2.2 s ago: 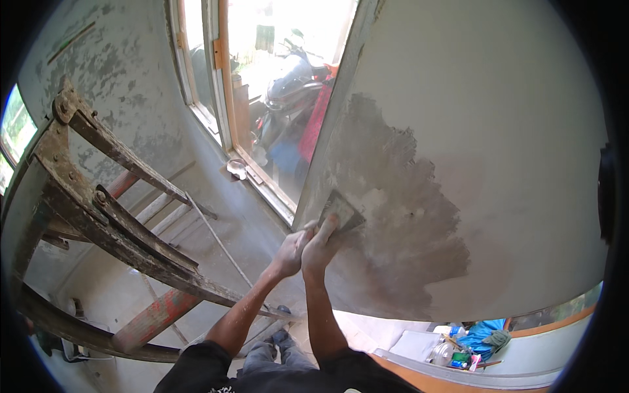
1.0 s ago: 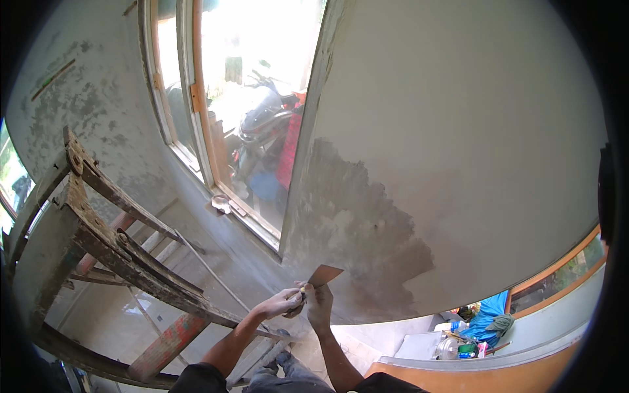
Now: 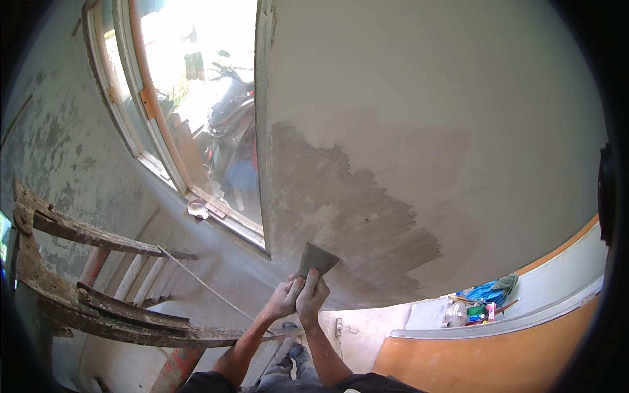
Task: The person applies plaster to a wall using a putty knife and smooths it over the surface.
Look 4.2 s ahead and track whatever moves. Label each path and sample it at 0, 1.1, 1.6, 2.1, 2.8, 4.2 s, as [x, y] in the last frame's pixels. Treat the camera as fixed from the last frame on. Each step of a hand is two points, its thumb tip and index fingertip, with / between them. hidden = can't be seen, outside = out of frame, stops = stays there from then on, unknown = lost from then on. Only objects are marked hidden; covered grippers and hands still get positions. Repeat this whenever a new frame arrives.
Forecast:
metal putty knife: [313, 268] [321, 265] [321, 271] [327, 265] [332, 264] [326, 268]
left hand: [301, 280]/[304, 291] [307, 279]/[310, 281] [310, 283]/[314, 288] [314, 283]/[319, 291] [316, 281]/[321, 300] [311, 280]/[314, 295]
right hand: [316, 270]/[297, 279] [321, 268]/[306, 277] [323, 270]/[310, 281] [327, 268]/[312, 277] [331, 265]/[315, 276] [327, 266]/[310, 278]

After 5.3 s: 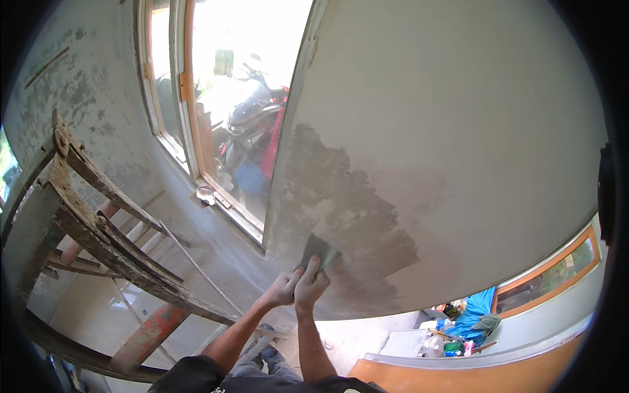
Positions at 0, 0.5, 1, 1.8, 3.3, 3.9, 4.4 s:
metal putty knife: [314, 259] [293, 316] [297, 305] [313, 267] [311, 266] [303, 284] [290, 296]
left hand: [302, 268]/[307, 274] [284, 326]/[284, 338] [284, 313]/[288, 332] [298, 214]/[292, 242] [279, 315]/[273, 302] [276, 334]/[272, 313] [324, 334]/[312, 314]
right hand: [315, 257]/[304, 267] [297, 316]/[284, 320] [298, 316]/[285, 312] [307, 282]/[308, 278] [302, 278]/[292, 277] [292, 298]/[284, 295] [284, 305]/[272, 301]

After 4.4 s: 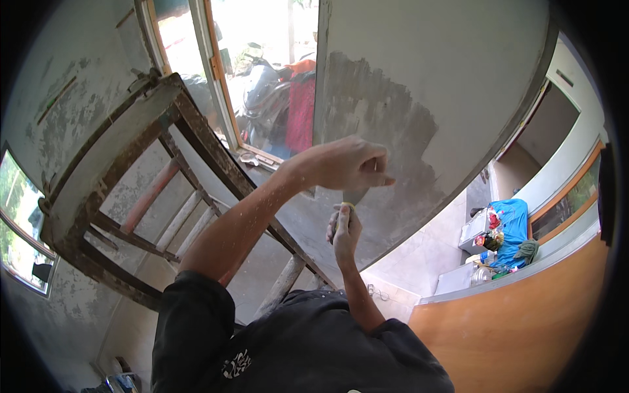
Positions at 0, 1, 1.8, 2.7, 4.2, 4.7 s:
metal putty knife: [349, 199] [358, 218] [361, 175] [365, 168] [369, 149] [366, 154]
left hand: [389, 183]/[374, 174] [266, 223]/[266, 221] [335, 199]/[341, 199] [353, 185]/[360, 191] [355, 170]/[364, 181] [354, 171]/[364, 182]
right hand: [346, 207]/[335, 210] [354, 231]/[344, 235] [358, 179]/[352, 184] [365, 168]/[355, 174] [369, 152]/[356, 165] [367, 151]/[356, 162]

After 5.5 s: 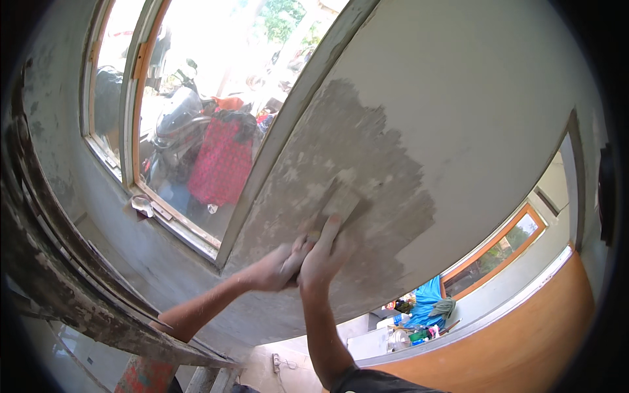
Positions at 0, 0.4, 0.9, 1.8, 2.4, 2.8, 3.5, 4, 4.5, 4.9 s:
metal putty knife: [332, 218] [306, 231] outside [297, 251] [281, 241] [280, 243] [283, 242] [272, 232] stops
left hand: [304, 281]/[307, 267] [284, 264]/[279, 284] [149, 359]/[155, 364] [281, 289]/[282, 302] [269, 264]/[274, 269] [268, 266]/[273, 270] [267, 260]/[271, 265] [257, 255]/[259, 258] [251, 259]/[246, 252] [263, 258]/[254, 250]
right hand: [337, 222]/[311, 238] [315, 234]/[291, 249] [290, 376]/[281, 385] [304, 253]/[284, 259] [284, 246]/[268, 254] [285, 247]/[266, 253] [286, 243]/[269, 251] [279, 235]/[261, 242] [278, 233]/[258, 238] [283, 231]/[267, 237]

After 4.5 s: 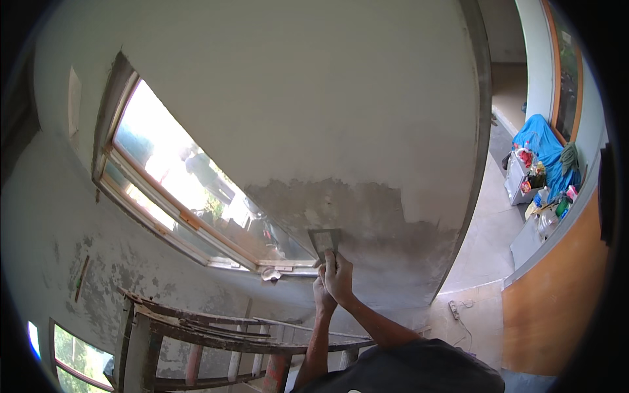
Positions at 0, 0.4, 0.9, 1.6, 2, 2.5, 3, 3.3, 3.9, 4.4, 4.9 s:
metal putty knife: [326, 250] [324, 249] [322, 239] [321, 228] [328, 234] [340, 247] [340, 248] [344, 245] [330, 230] [344, 234] [350, 241]
left hand: [329, 272]/[328, 267] [333, 269]/[330, 264] [336, 267]/[333, 264] [337, 260]/[336, 257] [340, 268]/[338, 263] [347, 274]/[348, 271] [352, 270]/[352, 268] [352, 270]/[353, 268] [343, 259]/[345, 258] [339, 255]/[356, 262] [346, 260]/[363, 264]
right hand: [326, 251]/[319, 261] [325, 250]/[322, 258] [325, 243]/[321, 253] [325, 235]/[322, 242] [330, 240]/[327, 249] [340, 249]/[334, 258] [340, 250]/[336, 261] [342, 245]/[338, 257] [331, 238]/[330, 250] [342, 237]/[340, 253] [347, 240]/[346, 254]

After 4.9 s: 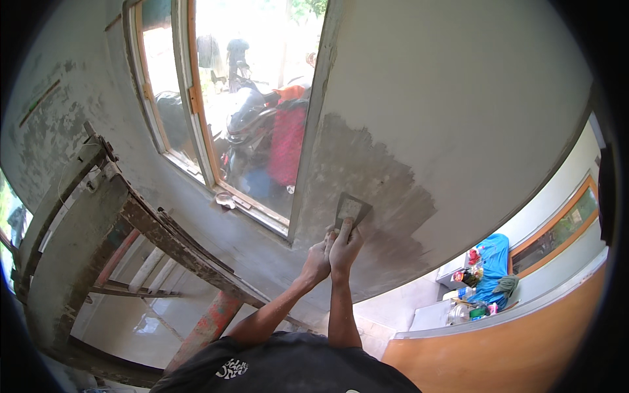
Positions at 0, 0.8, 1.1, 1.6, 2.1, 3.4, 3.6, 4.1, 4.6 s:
metal putty knife: [347, 220] [352, 233] [358, 222] [348, 235] [351, 231] [334, 249] [328, 251] [311, 253] [314, 252]
left hand: [333, 234]/[338, 246] [338, 247]/[343, 253] [342, 238]/[346, 243] [336, 245]/[340, 250] [338, 244]/[343, 250] [326, 260]/[330, 261] [320, 263]/[322, 267] [311, 268]/[312, 278] [302, 258]/[318, 268]
right hand: [351, 218]/[337, 228] [354, 234]/[340, 242] [358, 222]/[345, 231] [353, 231]/[338, 241] [352, 229]/[338, 240] [335, 248]/[326, 257] [328, 251]/[320, 258] [319, 267]/[313, 272] [319, 276]/[308, 272]

